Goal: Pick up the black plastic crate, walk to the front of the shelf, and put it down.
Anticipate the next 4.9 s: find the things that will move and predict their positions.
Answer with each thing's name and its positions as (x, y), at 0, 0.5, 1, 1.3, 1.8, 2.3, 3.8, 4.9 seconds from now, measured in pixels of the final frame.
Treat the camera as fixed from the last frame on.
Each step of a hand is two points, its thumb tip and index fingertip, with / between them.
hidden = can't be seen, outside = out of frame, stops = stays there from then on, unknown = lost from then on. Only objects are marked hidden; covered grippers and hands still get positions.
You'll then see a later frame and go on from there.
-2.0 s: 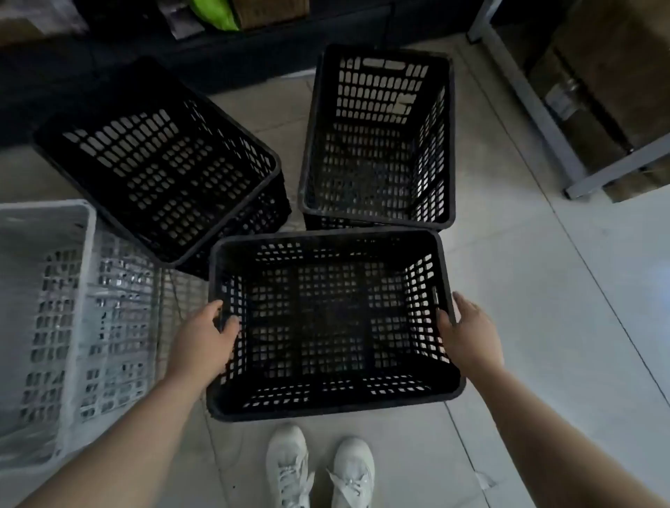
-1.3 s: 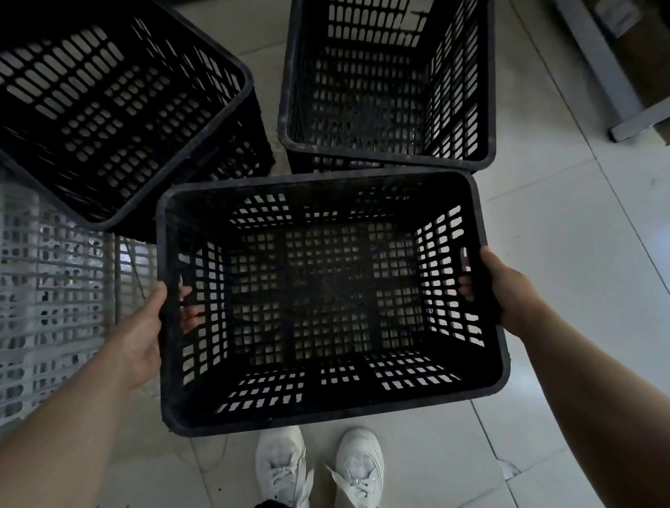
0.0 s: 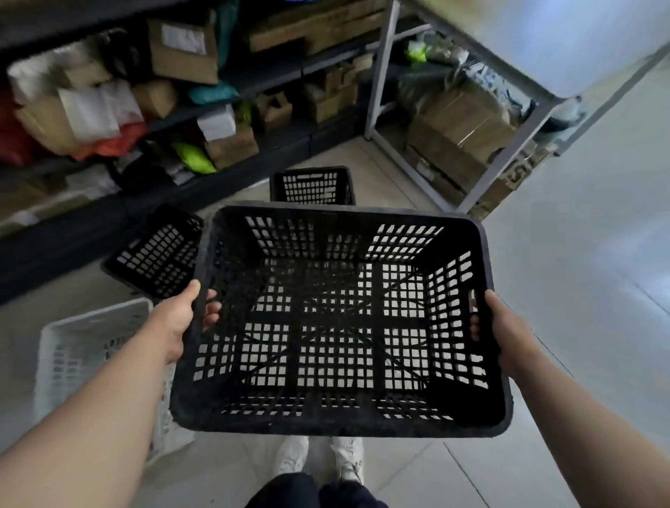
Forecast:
black plastic crate: (340, 319) (392, 376) outside outside outside outside outside outside
left hand: (196, 279)/(216, 295) (267, 253)/(277, 278) (522, 387)/(516, 423) outside outside outside outside outside
right hand: (485, 293)/(470, 306) (607, 438)/(573, 441) outside unknown

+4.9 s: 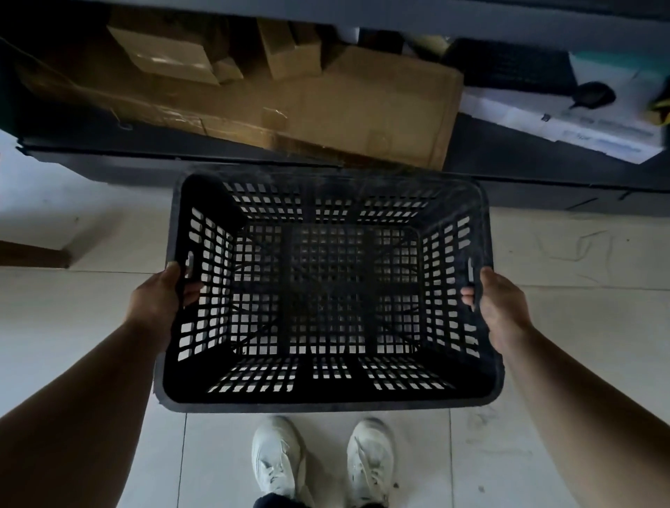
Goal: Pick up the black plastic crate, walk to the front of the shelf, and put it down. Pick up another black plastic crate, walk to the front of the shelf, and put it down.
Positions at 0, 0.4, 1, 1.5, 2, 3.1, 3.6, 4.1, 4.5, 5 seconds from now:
left hand: (182, 263)/(199, 273) (182, 256)/(200, 266) (181, 225)/(179, 206) unknown
right hand: (486, 266)/(476, 272) (478, 260)/(464, 268) (505, 218)/(508, 199) unknown

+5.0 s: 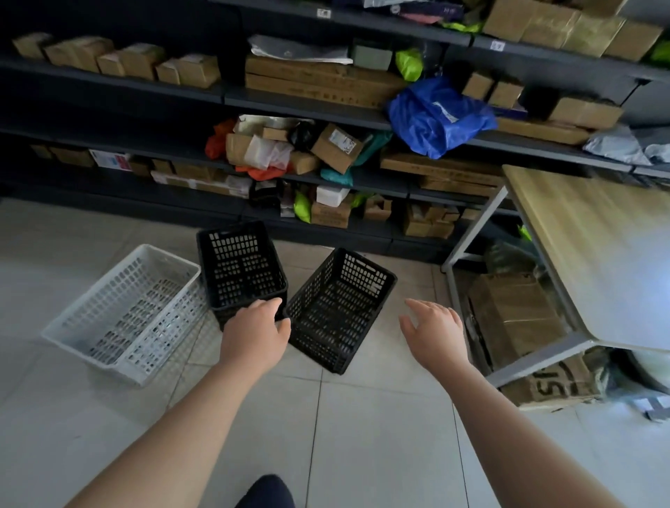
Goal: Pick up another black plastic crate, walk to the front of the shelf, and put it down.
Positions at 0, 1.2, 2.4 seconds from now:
left hand: (285, 316)/(277, 295) (319, 223)/(307, 221) (319, 321)/(315, 329)
right hand: (403, 312)/(407, 297) (372, 206)/(368, 207) (361, 265)/(362, 262)

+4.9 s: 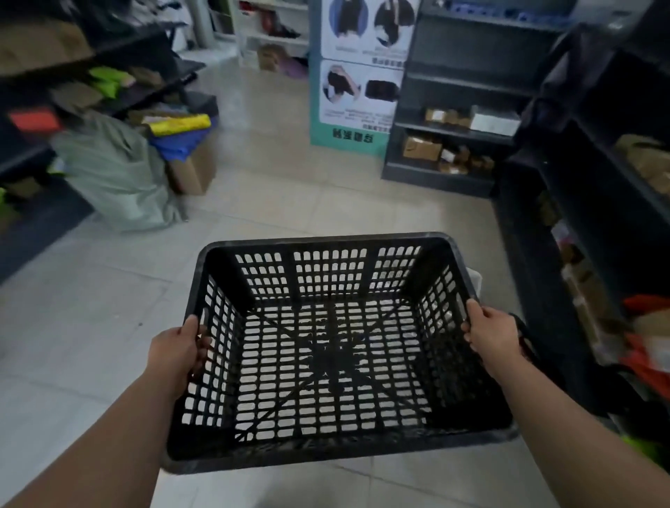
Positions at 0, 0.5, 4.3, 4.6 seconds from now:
black plastic crate: (335, 352) (101, 310) outside outside
left hand: (194, 316)/(209, 330) outside unknown
right hand: (469, 301)/(459, 326) (258, 222)/(256, 243) outside outside

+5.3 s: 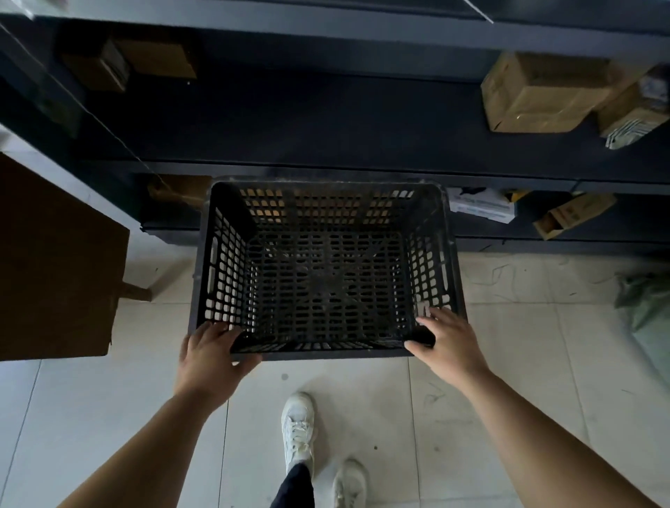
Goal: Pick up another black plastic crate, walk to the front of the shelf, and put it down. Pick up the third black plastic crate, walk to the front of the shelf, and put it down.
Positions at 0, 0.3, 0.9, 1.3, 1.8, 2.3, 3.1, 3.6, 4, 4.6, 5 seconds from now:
black plastic crate: (327, 272) (330, 291) (336, 311) (333, 316) (330, 315) (341, 333) (341, 333) hidden hidden hidden hidden
left hand: (258, 353)/(240, 325) (247, 357)/(230, 341) (261, 363)/(258, 361) (256, 369)/(253, 361) (269, 369)/(260, 359) (272, 368)/(273, 356) unknown
right hand: (405, 339)/(416, 316) (409, 355)/(414, 344) (406, 358)/(414, 352) (403, 366)/(410, 360) (399, 374)/(406, 360) (421, 380)/(423, 362) unknown

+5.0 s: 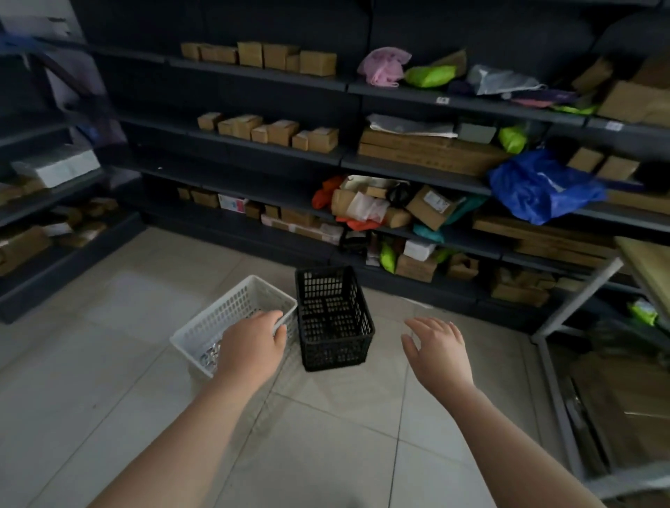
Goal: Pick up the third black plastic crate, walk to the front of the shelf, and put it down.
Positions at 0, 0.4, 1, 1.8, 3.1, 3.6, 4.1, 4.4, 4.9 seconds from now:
black plastic crate: (333, 317) (333, 317) (333, 317) (333, 317) (333, 317) (335, 315) (338, 317) (346, 309) (351, 283)
left hand: (283, 321)/(281, 310) (328, 257)/(323, 250) (322, 201)/(317, 200) (332, 214)/(324, 219) (339, 300)/(336, 306) (336, 335)/(338, 340) (338, 341)/(341, 337) (346, 335)/(349, 331) (369, 311)/(371, 304)
right hand: (404, 334)/(406, 320) (415, 267)/(416, 259) (377, 206)/(377, 203) (361, 199)/(357, 200) (331, 256)/(326, 256) (322, 267)/(322, 269) (322, 268)/(324, 272) (326, 258)/(329, 263) (323, 225)/(328, 230)

